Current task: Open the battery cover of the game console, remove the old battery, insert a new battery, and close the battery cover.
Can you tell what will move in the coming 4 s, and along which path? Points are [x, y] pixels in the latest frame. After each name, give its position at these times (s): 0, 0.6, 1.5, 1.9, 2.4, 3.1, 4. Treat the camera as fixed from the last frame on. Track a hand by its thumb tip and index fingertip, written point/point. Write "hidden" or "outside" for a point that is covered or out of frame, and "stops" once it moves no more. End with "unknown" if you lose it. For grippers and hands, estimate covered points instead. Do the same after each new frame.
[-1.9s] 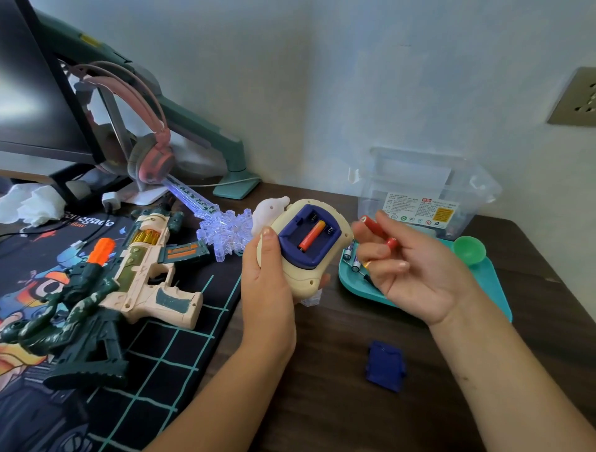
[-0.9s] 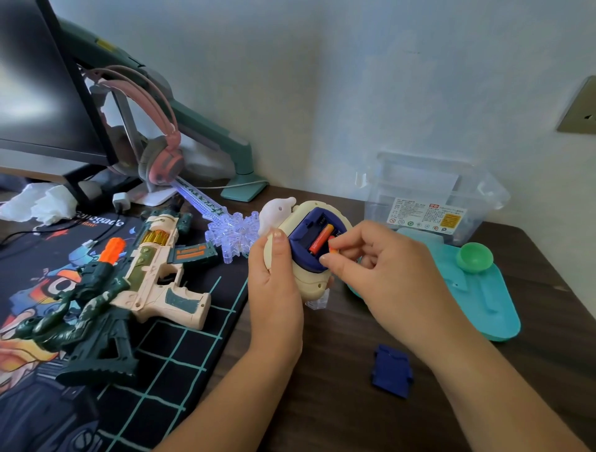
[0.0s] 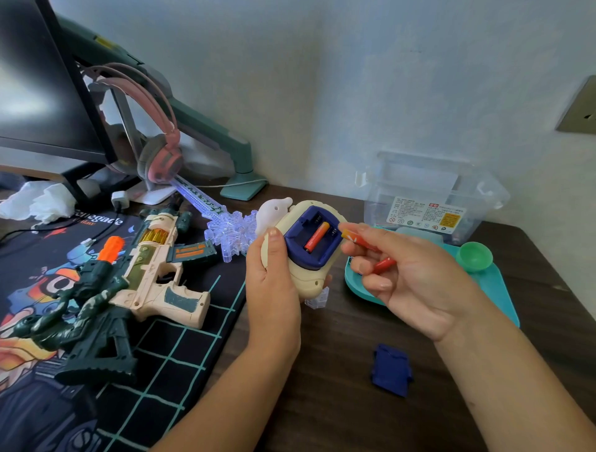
cream pop-it game console: [307, 245] [306, 246] [304, 242] [307, 243] [310, 247] [323, 249] [314, 249]
red and yellow battery: [317, 237] [318, 237] [308, 233] [314, 234] [319, 236] [331, 243] hidden
red and yellow battery: [360, 241] [328, 250] [315, 239] [318, 243] [323, 246] [338, 250] hidden
red and yellow battery: [383, 265] [359, 270] [367, 259] [383, 251] [391, 235] [366, 219] [328, 240]
left hand: [274, 233]/[288, 225] [278, 231]/[287, 226] [273, 220]/[285, 215] [309, 241]/[302, 219] [313, 243]/[300, 222] [308, 230]/[303, 225] [300, 236]/[305, 226]
right hand: [357, 229]/[339, 230] [310, 256]/[318, 247] [357, 239]/[357, 231] [375, 228]/[370, 226] [385, 220]/[365, 216] [369, 216]/[368, 201] [323, 246]/[327, 230]

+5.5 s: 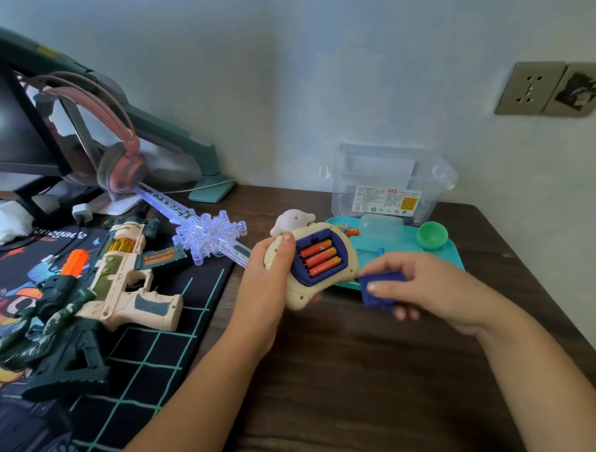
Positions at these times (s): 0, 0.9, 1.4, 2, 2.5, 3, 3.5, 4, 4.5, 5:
cream pop-it game console: [312, 261] [308, 259] [309, 259] [314, 266] [314, 269] [314, 266] [307, 260] [307, 243] [329, 270] [339, 284]
dark blue battery cover: [381, 288] [345, 219] [322, 218] [322, 256] [317, 262] [319, 261] [313, 258] hidden hidden hidden
red and yellow battery: [320, 257] [314, 255] [314, 255] [304, 265] hidden hidden hidden hidden hidden hidden
red and yellow battery: [324, 267] [318, 264] [318, 263] [306, 275] hidden hidden hidden hidden hidden hidden
red and yellow battery: [317, 248] [309, 246] [306, 246] [302, 255] hidden hidden hidden hidden hidden hidden
left hand: [292, 236]/[300, 237] [275, 230]/[294, 237] [278, 229]/[296, 238] [289, 232]/[303, 246] [290, 233]/[305, 247] [304, 240]/[309, 240] [306, 242]/[298, 235] [271, 227]/[272, 210] [289, 233]/[311, 252] [311, 245]/[325, 260]
right hand: [367, 284]/[358, 268] [347, 188]/[338, 217] [330, 226]/[327, 224] [325, 246]/[309, 236] [317, 251]/[301, 242] [313, 238]/[295, 232] [308, 234]/[305, 195] [326, 244]/[318, 214] [354, 239]/[345, 235] [350, 249]/[352, 246]

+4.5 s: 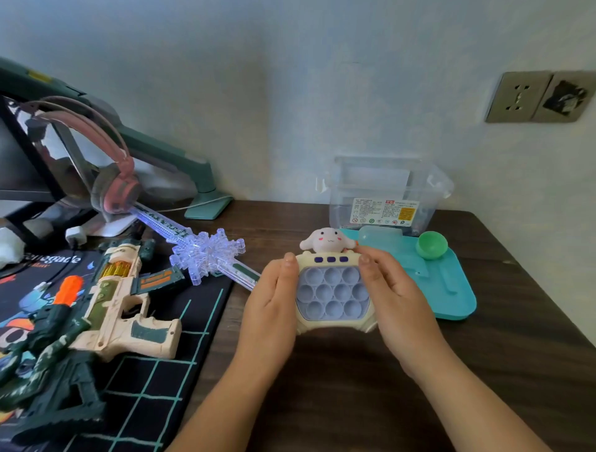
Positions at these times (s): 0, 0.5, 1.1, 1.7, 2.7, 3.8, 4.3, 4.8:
cream pop-it game console: [332, 289] [342, 303] [343, 304] [344, 305] [345, 306] stops
left hand: [289, 252]/[312, 270] [312, 264]/[327, 278] [312, 271]/[327, 282] [312, 271]/[328, 280] [312, 270]/[328, 282] [316, 269]/[331, 282] [315, 268]/[326, 289] [314, 271]/[327, 288]
right hand: [356, 256]/[346, 253] [352, 266]/[353, 262] [352, 266]/[355, 266] [353, 266]/[356, 267] [354, 265]/[358, 266] [357, 267]/[352, 268] [356, 270]/[352, 278] [357, 269]/[355, 281]

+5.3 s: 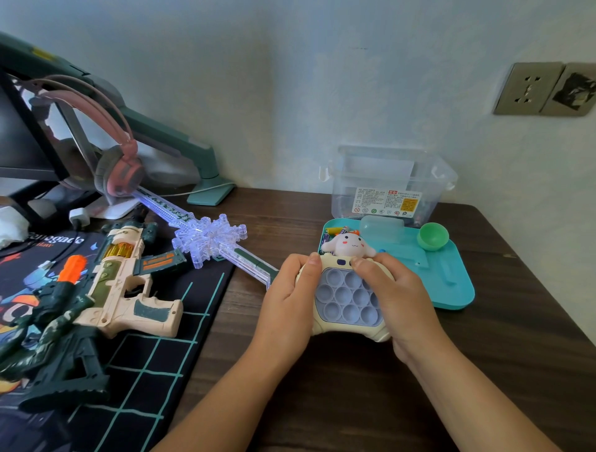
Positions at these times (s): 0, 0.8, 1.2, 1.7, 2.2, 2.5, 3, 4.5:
cream pop-it game console: [345, 294] [324, 250] [307, 254] [306, 260] [290, 251] [294, 249] [305, 252] [311, 253]
dark blue battery cover: hidden hidden [315, 252] [315, 260] [349, 260] [344, 337] stops
red and yellow battery: hidden hidden hidden hidden [302, 249] [299, 246] [305, 251] [317, 254]
red and yellow battery: hidden hidden hidden hidden [303, 259] [299, 256] [302, 263] [317, 265]
red and yellow battery: hidden hidden hidden hidden [301, 239] [297, 235] [307, 240] [318, 242]
left hand: [314, 255]/[326, 274] [314, 242]/[309, 226] [296, 261]/[325, 233] [303, 260]/[315, 243] [279, 244]/[299, 226] [271, 241]/[302, 228] [283, 242]/[313, 234] [300, 249]/[323, 239]
right hand: [357, 256]/[354, 267] [323, 265]/[341, 228] [338, 257]/[332, 234] [309, 287]/[319, 239] [340, 265]/[350, 249] [336, 275]/[333, 270] [306, 241]/[328, 204] [325, 234]/[339, 202]

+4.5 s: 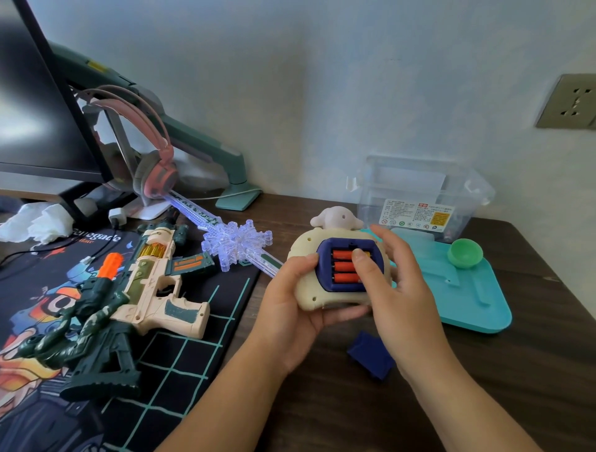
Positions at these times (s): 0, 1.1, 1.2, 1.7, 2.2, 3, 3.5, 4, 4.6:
cream pop-it game console: [341, 266] [360, 286] [361, 287] [360, 288] [360, 289] [359, 289] [319, 249] [316, 247] [312, 247]
red and yellow battery: [347, 267] hidden hidden hidden hidden hidden [342, 253] [333, 250] [329, 247]
red and yellow battery: [347, 278] hidden hidden hidden hidden hidden [341, 264] [331, 260] [328, 257]
red and yellow battery: [348, 254] hidden hidden hidden hidden hidden [345, 243] [335, 239] [330, 237]
left hand: [330, 260]/[353, 252] [329, 254]/[345, 258] [327, 254]/[344, 258] [327, 256]/[344, 262] [326, 257]/[343, 264] [331, 254]/[338, 251] [326, 249]/[342, 235] [311, 245]/[333, 235] [308, 246]/[329, 233]
right hand: [358, 247]/[372, 215] [373, 253]/[367, 259] [375, 255]/[368, 258] [377, 253]/[371, 258] [377, 253]/[371, 261] [375, 252]/[369, 257] [375, 255]/[365, 228] [360, 244]/[349, 229] [358, 250]/[346, 236]

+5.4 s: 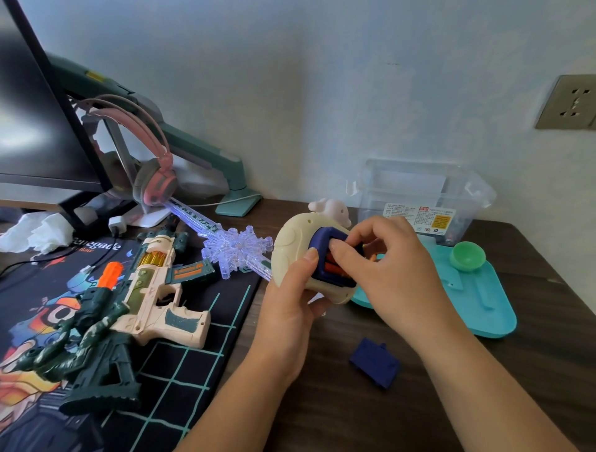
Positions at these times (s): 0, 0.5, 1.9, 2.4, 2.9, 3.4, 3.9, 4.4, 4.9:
cream pop-it game console: [317, 255] [314, 263] [309, 256] [306, 252] [303, 250] [307, 253] stops
red and yellow battery: [333, 260] [327, 257] [324, 255] [369, 242] [365, 248] [360, 255] [368, 253] [377, 251] [345, 267]
red and yellow battery: [334, 269] [327, 267] [319, 264] [310, 257] [310, 259] [333, 239] [350, 232] [351, 232] [314, 249]
red and yellow battery: [341, 248] [353, 249] [356, 249] [376, 256] [342, 273] [372, 255] [398, 239] [388, 262] [358, 271]
left hand: [319, 257]/[324, 238] [312, 252]/[331, 249] [301, 249]/[329, 240] [285, 242]/[320, 237] [287, 248]/[318, 240] [291, 246]/[324, 236] [285, 243]/[325, 231] [287, 244]/[327, 233] [295, 248]/[328, 238]
right hand: [331, 241]/[344, 242] [329, 251]/[329, 247] [322, 252]/[323, 246] [370, 223]/[351, 220] [305, 264]/[296, 240] [324, 248]/[324, 242] [353, 232]/[344, 209] [364, 223]/[355, 219] [314, 256]/[305, 233]

